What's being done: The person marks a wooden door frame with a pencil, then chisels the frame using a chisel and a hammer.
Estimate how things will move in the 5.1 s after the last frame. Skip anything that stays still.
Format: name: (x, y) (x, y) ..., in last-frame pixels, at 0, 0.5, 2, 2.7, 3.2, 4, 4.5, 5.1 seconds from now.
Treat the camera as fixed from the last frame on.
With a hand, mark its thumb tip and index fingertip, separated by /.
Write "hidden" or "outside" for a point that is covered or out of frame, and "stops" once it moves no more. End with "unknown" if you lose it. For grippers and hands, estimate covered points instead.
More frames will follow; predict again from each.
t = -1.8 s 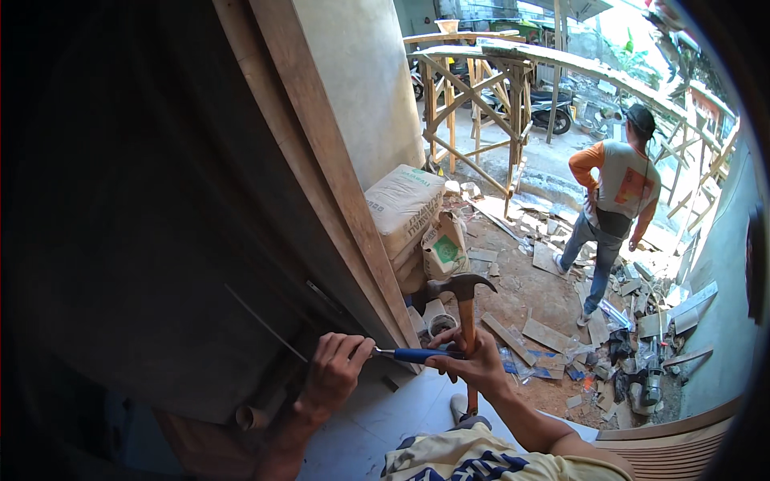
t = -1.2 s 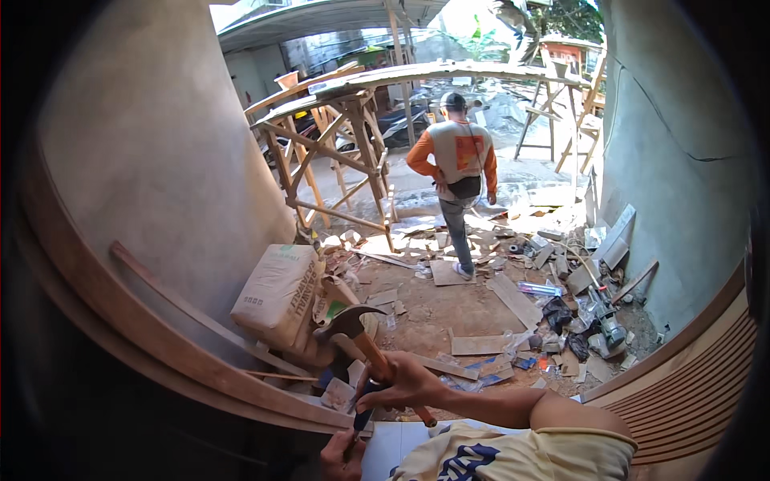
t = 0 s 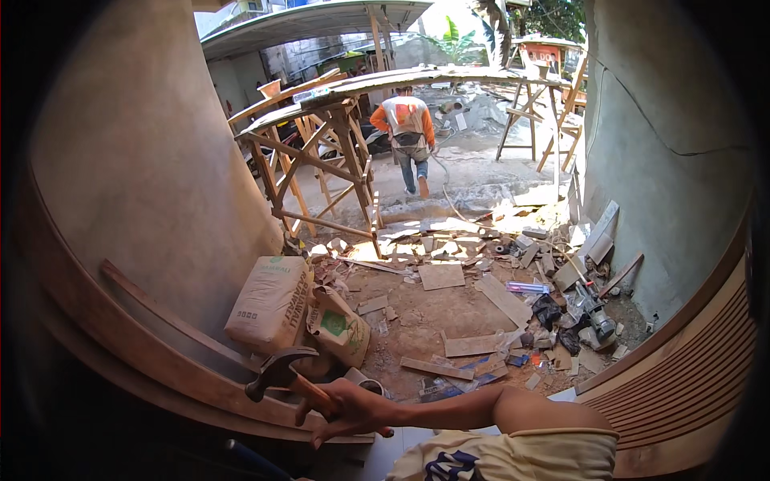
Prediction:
claw hammer with wooden handle: (314, 394) (320, 336) (301, 325) hidden hidden outside (156, 57) (139, 63)
right hand: (310, 443)/(299, 414) (300, 369)/(303, 358) (282, 359)/(290, 352) unknown

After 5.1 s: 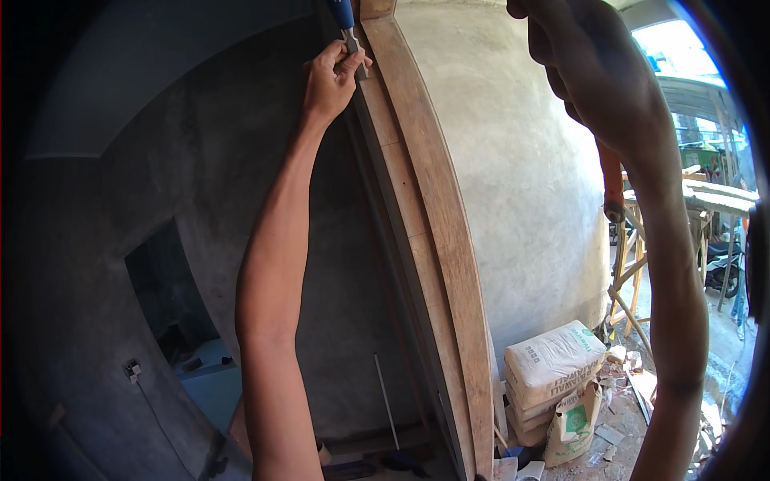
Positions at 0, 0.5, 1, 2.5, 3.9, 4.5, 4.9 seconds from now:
claw hammer with wooden handle: (608, 154) (601, 162) (544, 65) (631, 128) (551, 60) (647, 118) (628, 168)
chisel with blue handle: (346, 28) (352, 29) (367, 27) (358, 29) (368, 33) (309, 45) (368, 31)
right hand: (541, 4)/(528, 1) (530, 4)/(534, 31) outside outside outside unknown

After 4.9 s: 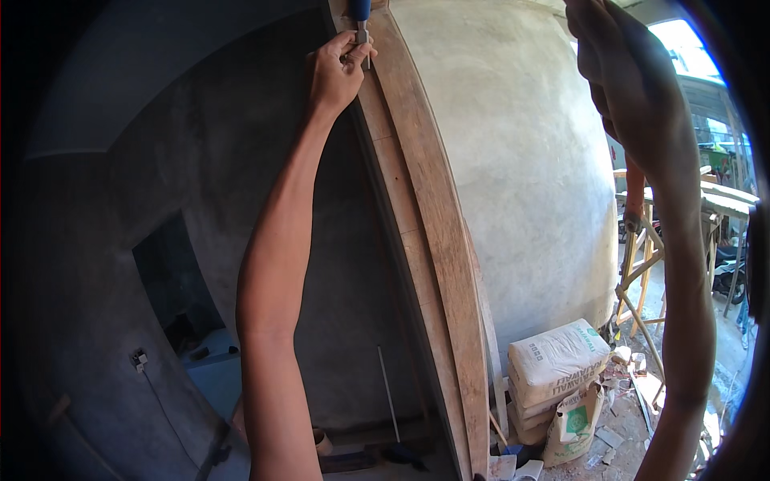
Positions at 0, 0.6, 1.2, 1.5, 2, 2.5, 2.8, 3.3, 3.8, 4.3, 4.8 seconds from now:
claw hammer with wooden handle: (634, 166) (616, 178) (600, 137) (551, 42) (555, 36) (674, 154) (707, 311) (584, 476) outside outside outside
chisel with blue handle: (361, 22) (354, 22) (364, 20) (364, 20) (364, 23) (376, 25) (314, 49) (318, 99) (364, 102) (373, 104) (372, 111)
left hand: (370, 38)/(369, 36) (366, 38)/(366, 37) (371, 36)/(370, 36) (368, 40)/(368, 40) (373, 42)/(373, 42) (381, 38)/(378, 36) (332, 44)/(337, 44) (286, 67)/(292, 61) (348, 78)/(362, 83) (384, 87)/(387, 99) (379, 93)/(383, 104)
right hand: outside/(590, 16) (576, 38)/(552, 8) (529, 11)/(523, 8) unknown

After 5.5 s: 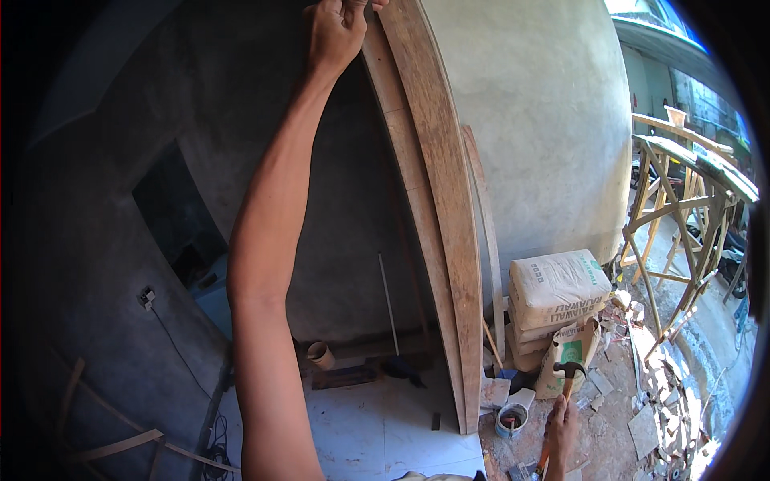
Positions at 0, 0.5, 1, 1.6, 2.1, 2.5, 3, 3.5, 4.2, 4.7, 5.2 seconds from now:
claw hammer with wooden handle: (561, 409) (550, 414) (615, 263) outside (675, 201) (635, 258) (640, 265) (605, 204) (555, 54) (599, 5) outside
chisel with blue handle: (359, 4) (358, 3) outside outside (272, 8) outside outside outside outside outside outside
left hand: outside outside outside/(383, 0) outside outside outside outside stops
right hand: (562, 395)/(554, 409) (549, 400)/(544, 414) (612, 260)/(589, 268) outside (677, 192)/(652, 217) (635, 251)/(614, 273) (638, 262)/(618, 288) (593, 207)/(583, 226) (533, 50)/(543, 88) outside/(535, 21) outside

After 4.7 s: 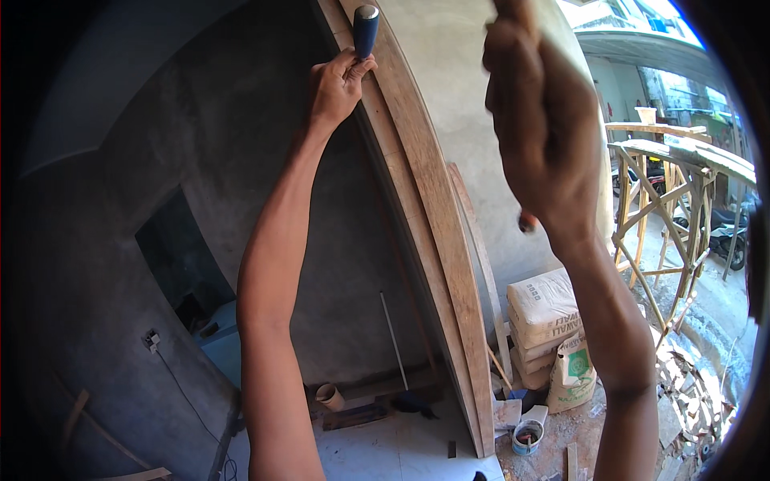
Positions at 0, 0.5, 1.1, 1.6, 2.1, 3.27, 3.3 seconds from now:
claw hammer with wooden handle: (520, 60) (450, 50) (601, 121) (564, 150) (558, 152) (522, 144) (520, 143)
chisel with blue handle: (363, 42) (356, 43) (292, 61) (344, 49) (348, 49) (355, 57) (355, 57)
left hand: (373, 56)/(369, 54) (375, 54)/(369, 52) (317, 60)/(321, 61) (357, 56)/(354, 64) (362, 54)/(357, 61) (367, 51)/(361, 56) (367, 50)/(362, 55)
right hand: (494, 49)/(484, 79) (427, 44)/(435, 51) (592, 116)/(574, 153) (553, 148)/(548, 181) (547, 152)/(535, 164) (509, 152)/(506, 161) (508, 150)/(506, 159)

